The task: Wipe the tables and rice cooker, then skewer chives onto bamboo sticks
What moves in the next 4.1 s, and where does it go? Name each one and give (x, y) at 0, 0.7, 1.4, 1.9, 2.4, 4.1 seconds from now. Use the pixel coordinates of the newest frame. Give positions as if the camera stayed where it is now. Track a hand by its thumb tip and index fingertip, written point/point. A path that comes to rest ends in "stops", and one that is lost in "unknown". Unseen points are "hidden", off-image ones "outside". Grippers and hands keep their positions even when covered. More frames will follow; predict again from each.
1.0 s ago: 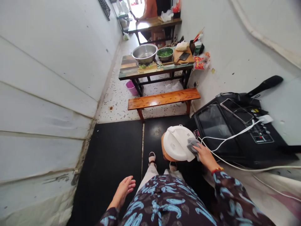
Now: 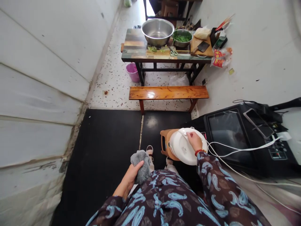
grey cleaning cloth: (155, 157) (136, 156) (139, 148) (137, 149) (135, 151) (173, 177)
white rice cooker lid: (189, 146) (190, 145) (208, 159) (207, 158) (192, 145) (192, 150)
right hand: (188, 133)/(189, 135) (186, 132)/(187, 138) (225, 157)/(216, 159) (223, 156)/(215, 158) (197, 139)/(194, 141) (191, 160)/(188, 151)

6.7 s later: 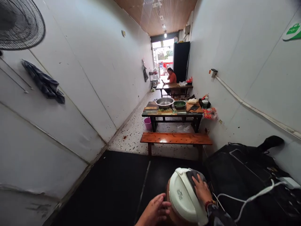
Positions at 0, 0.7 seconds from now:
grey cleaning cloth: (194, 180) (207, 195)
left hand: (163, 192)/(166, 193) (174, 186)/(175, 187)
right hand: (196, 184)/(191, 177) (216, 208)/(205, 202)

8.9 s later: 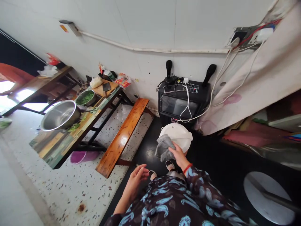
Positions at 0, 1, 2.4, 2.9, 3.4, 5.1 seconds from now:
grey cleaning cloth: (165, 148) (190, 133) (168, 123) hidden hidden hidden
left hand: (145, 166)/(147, 165) (152, 164)/(152, 163) (135, 177)/(138, 177) (137, 175)/(139, 176) (147, 168)/(148, 168) (143, 178)/(145, 180)
right hand: (169, 147)/(170, 141) (191, 137)/(193, 131) (171, 127)/(169, 122) unknown

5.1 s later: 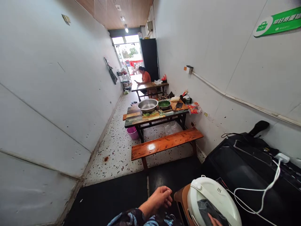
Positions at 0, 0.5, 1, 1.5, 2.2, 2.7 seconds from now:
grey cleaning cloth: hidden hidden (158, 180) (115, 164) (122, 135) (128, 127)
left hand: (174, 189)/(172, 193) (167, 186)/(165, 190) (147, 178)/(149, 179) (114, 162)/(120, 161) (115, 133)/(119, 136) (116, 121)/(118, 123)

